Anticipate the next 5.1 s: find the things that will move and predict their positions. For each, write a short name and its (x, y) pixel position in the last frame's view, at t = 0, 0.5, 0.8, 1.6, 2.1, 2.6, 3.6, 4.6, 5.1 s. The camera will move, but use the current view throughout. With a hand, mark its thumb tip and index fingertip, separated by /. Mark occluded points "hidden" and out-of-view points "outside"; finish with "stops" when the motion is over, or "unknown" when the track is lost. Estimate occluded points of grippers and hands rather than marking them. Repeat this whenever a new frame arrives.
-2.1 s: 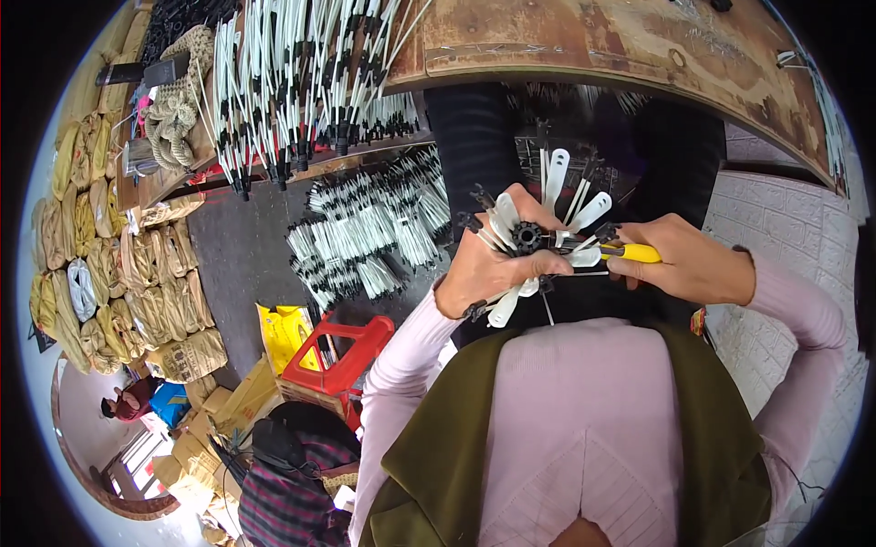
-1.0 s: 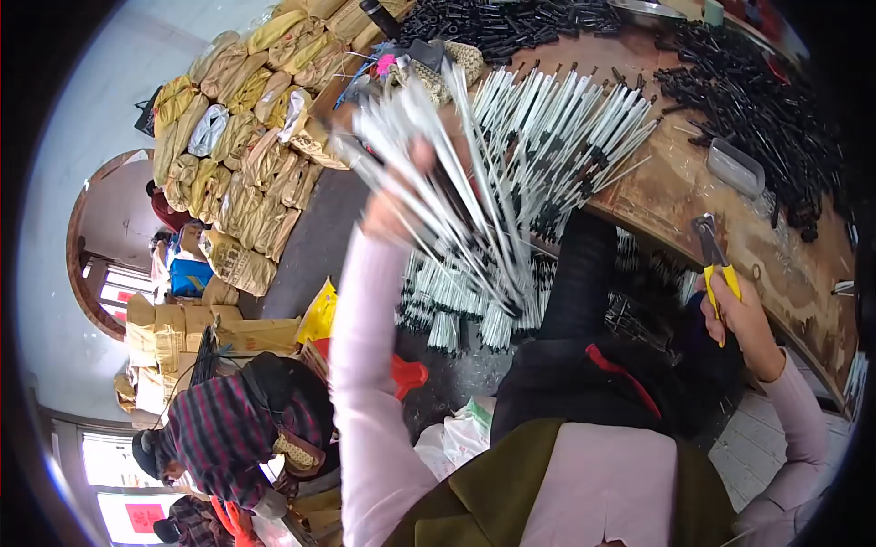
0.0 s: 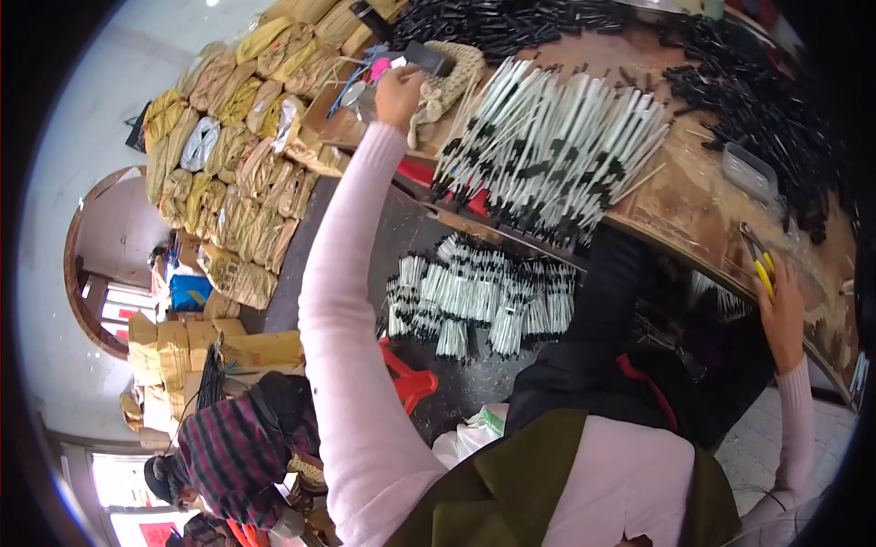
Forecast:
yellow-handled pliers: (760, 261) (791, 280) stops
bundle of white umbrella ribs with black tips: hidden hidden hidden hidden hidden (822, 255) (799, 393) (819, 423) (769, 486)
white hinged umbrella rib: hidden hidden hidden hidden hidden hidden (840, 283) (801, 467) hidden
left hand: (426, 72)/(422, 67) (702, 382)/(720, 391) (710, 390)/(721, 399) (732, 379)/(746, 382) (789, 293)/(791, 280) (829, 228)/(829, 237) (809, 398)/(812, 399) unknown
right hand: (760, 283)/(768, 254) (769, 365)/(774, 348) unknown

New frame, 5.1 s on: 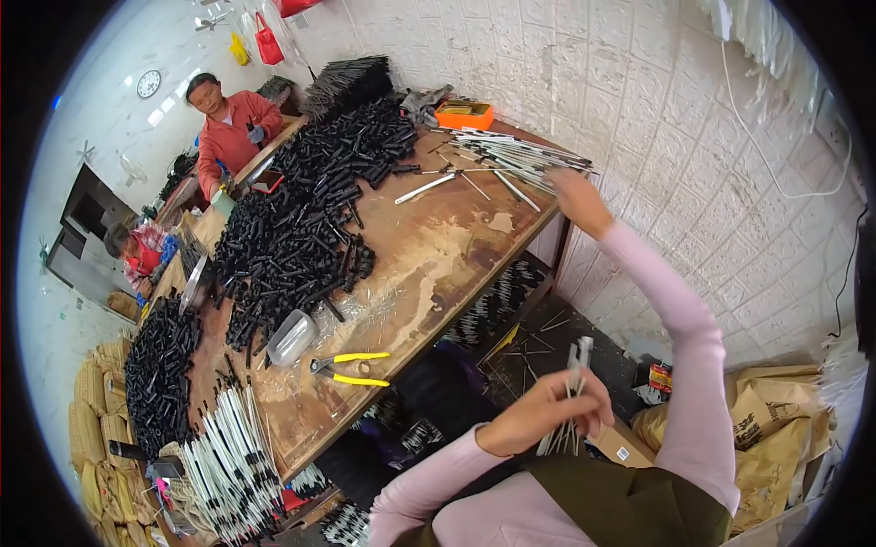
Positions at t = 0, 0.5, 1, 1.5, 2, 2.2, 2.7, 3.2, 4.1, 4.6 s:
bundle of white umbrella ribs with black tips: (571, 399) (471, 359) (472, 313) (479, 341) (475, 373) (445, 331) (441, 333) (437, 311) (433, 355) (478, 285)
white hinged umbrella rib: hidden hidden (528, 221) (489, 287) hidden hidden hidden hidden hidden hidden
white hinged umbrella rib: hidden hidden hidden hidden (528, 177) (499, 195) (472, 226) (502, 281) hidden hidden
white hinged umbrella rib: hidden hidden hidden hidden hidden hidden (413, 197) (413, 197) (429, 157) (505, 251)
left hand: (589, 396)/(591, 400) (468, 327)/(476, 313) (451, 275)/(451, 259) (487, 308)/(486, 305) (483, 348)/(481, 339) (427, 299)/(432, 280) (405, 297)/(405, 282) (429, 263)/(433, 259) (423, 319)/(429, 304) (485, 242)/(484, 234)
right hand: (559, 190)/(552, 182) (564, 159)/(556, 143) (604, 228)/(594, 223) (576, 316)/(574, 319) (564, 206)/(563, 204) (560, 207)/(556, 216) (535, 220)/(536, 235) (581, 304)/(571, 317) (513, 178)/(510, 170) (589, 308)/(583, 305)

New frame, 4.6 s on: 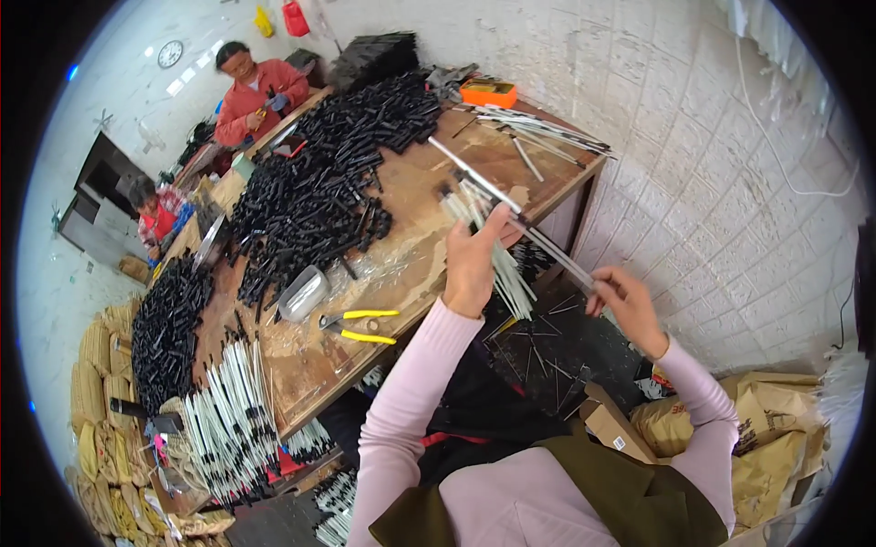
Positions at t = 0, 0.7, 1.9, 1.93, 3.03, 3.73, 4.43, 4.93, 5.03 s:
bundle of white umbrella ribs with black tips: (490, 249) (493, 311) (455, 265) (461, 276) (347, 414) (338, 386) (350, 445) (325, 388) (331, 384)
small bunch of loose white umbrella ribs: (541, 130) (541, 130) (541, 130) (541, 130) (430, 191) (415, 217) stops
left hand: (499, 210)/(498, 203) (500, 291)/(507, 279) (452, 225)/(443, 218) (454, 240)/(449, 234) (349, 429)/(355, 417) (324, 368)/(327, 351) (344, 432)/(339, 412) (341, 380)/(341, 364) (344, 381)/(344, 363)
right hand: (597, 284)/(591, 281) (577, 165)/(578, 164) (555, 287)/(555, 296) (558, 269)/(559, 273) (466, 182)/(468, 183) (404, 194)/(410, 201) (405, 387)/(413, 382) (366, 327)/(353, 312) (373, 321)/(359, 308)

